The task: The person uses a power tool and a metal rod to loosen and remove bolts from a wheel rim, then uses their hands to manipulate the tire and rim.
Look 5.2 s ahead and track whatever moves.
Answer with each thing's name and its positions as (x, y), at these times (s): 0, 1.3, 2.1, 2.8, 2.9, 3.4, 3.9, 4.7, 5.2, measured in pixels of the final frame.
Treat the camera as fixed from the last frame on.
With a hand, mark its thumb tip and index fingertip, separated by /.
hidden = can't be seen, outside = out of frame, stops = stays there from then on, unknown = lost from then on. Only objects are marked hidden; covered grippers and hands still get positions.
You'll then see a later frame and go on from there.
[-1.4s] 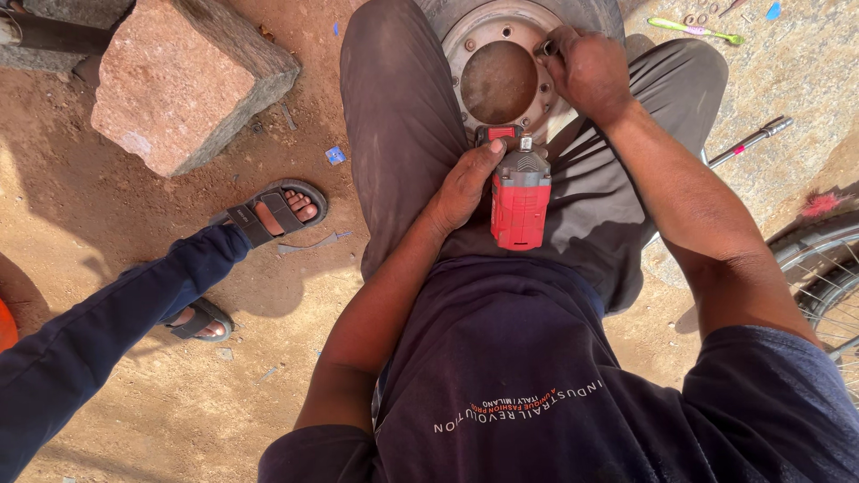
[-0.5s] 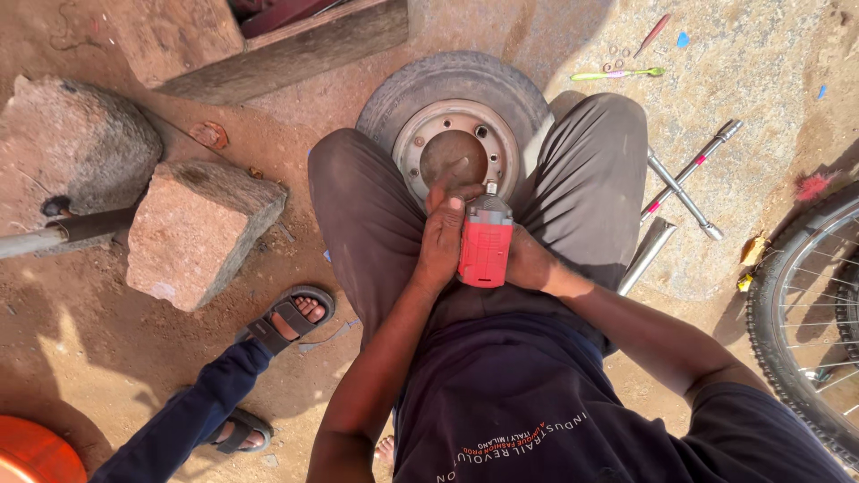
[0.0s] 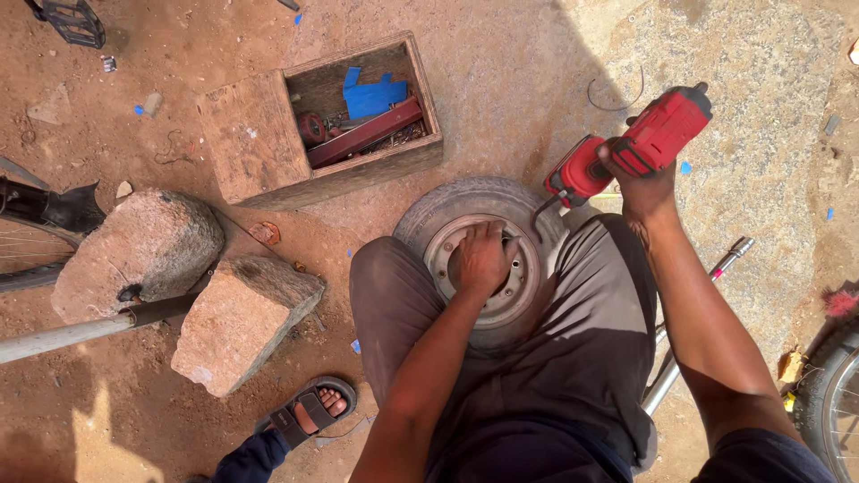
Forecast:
red cordless impact wrench: (638, 145) (633, 95) hidden hidden hidden hidden hidden hidden hidden
left hand: (518, 242)/(501, 223) (503, 234)/(503, 220) (513, 247)/(503, 231) (514, 243)/(505, 229) (514, 244)/(503, 228) (495, 238)/(494, 236) (478, 222)/(489, 231) (486, 218)/(498, 233) (504, 218)/(496, 224)
right hand: (601, 155)/(625, 131) (581, 169)/(614, 141) (558, 188)/(564, 178) (548, 199)/(555, 189) (545, 198)/(551, 192) (506, 241)/(514, 223) (496, 244)/(524, 227) (491, 232)/(513, 225) (687, 284)/(697, 298)

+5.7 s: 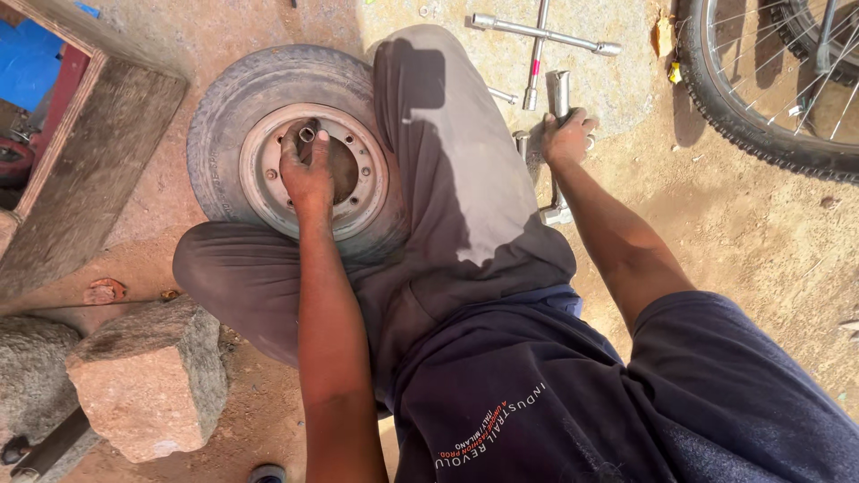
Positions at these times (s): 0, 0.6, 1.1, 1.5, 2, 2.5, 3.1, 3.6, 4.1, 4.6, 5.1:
dark metal socket: (307, 134) (320, 82) stops
steel-handled hammer: (558, 148) (590, 9) (582, 28) (578, 38) stops
thin metal rod: (502, 95) (502, 95) (502, 95) (481, 55) (441, 25) (341, 87) (351, 83) (345, 108) (359, 214) (348, 114) hidden
small wheel with grey tire and metal rim: (306, 161) (306, 161) (306, 161) (306, 161) (306, 161) (322, 123) (333, 120) (336, 131) (332, 116) stops
left hand: (323, 133)/(306, 121) (308, 117)/(289, 98) (306, 103)/(300, 94) (303, 86)/(283, 71) (244, 77)/(253, 84) (254, 56)/(274, 64) (256, 64)/(268, 69) (200, 192)/(202, 187) (204, 194)/(214, 193) (175, 140)/(168, 131) (247, 142)/(203, 130)
right hand: (547, 111)/(574, 108) outside unknown

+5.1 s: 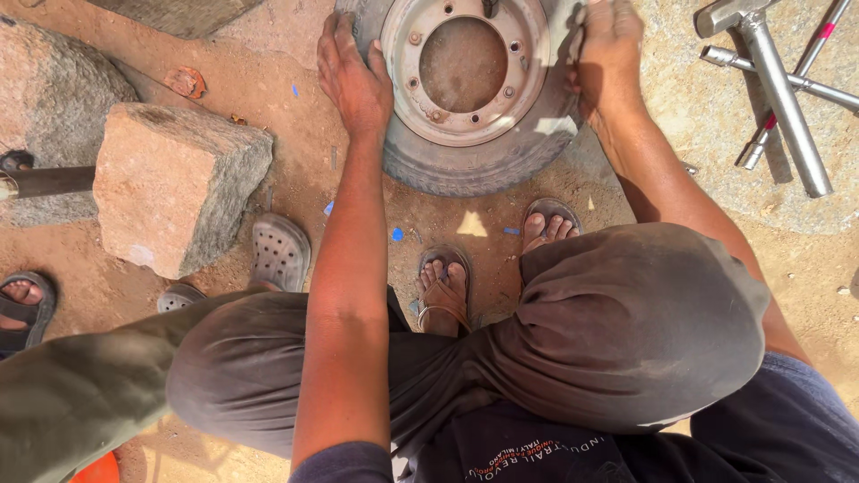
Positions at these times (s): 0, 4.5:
small wheel with grey tire and metal rim: (463, 63) (485, 54)
left hand: (374, 46)/(343, 14) (346, 10)/(325, 22)
right hand: (586, 6)/(567, 30) (522, 73)/(521, 66)

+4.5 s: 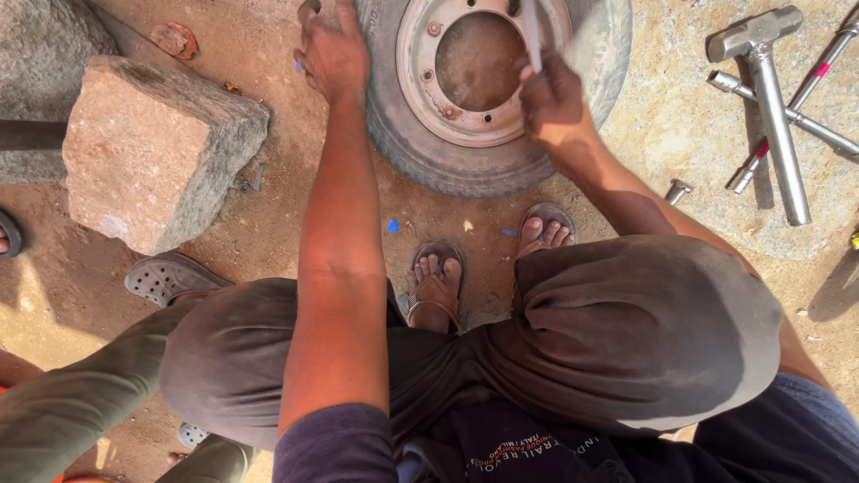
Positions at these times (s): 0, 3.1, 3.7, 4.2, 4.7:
thin metal rod: (532, 36) (479, 246) stops
small wheel with grey tire and metal rim: (483, 60) (470, 72) (472, 63) stops
left hand: outside/(321, 4) (514, 27)/(482, 7) (522, 28)/(493, 13) (522, 24)/(485, 1) (512, 21)/outside
right hand: (527, 87)/(525, 79) (597, 10)/(600, 3) outside outside outside

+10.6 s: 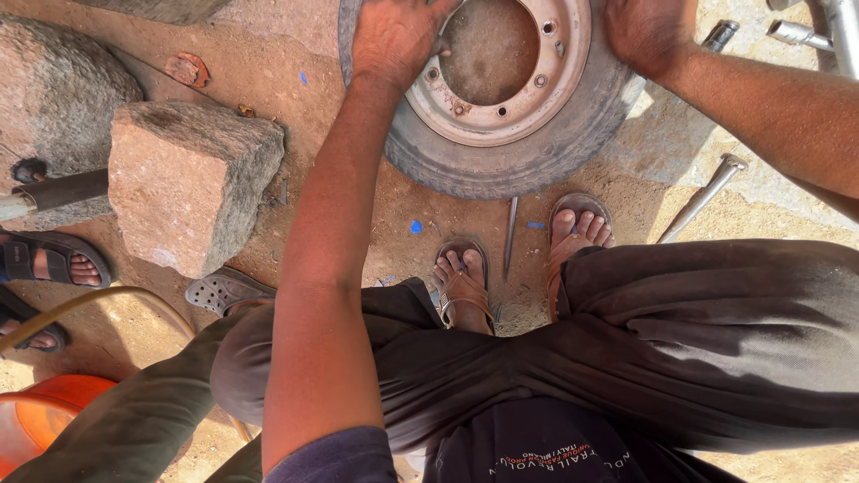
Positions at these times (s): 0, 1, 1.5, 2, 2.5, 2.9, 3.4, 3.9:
right hand: (630, 20)/(626, 7) (623, 20)/(630, 15) (621, 11)/(632, 20) (621, 2)/(624, 5) outside outside (608, 3)/outside (623, 11)/outside

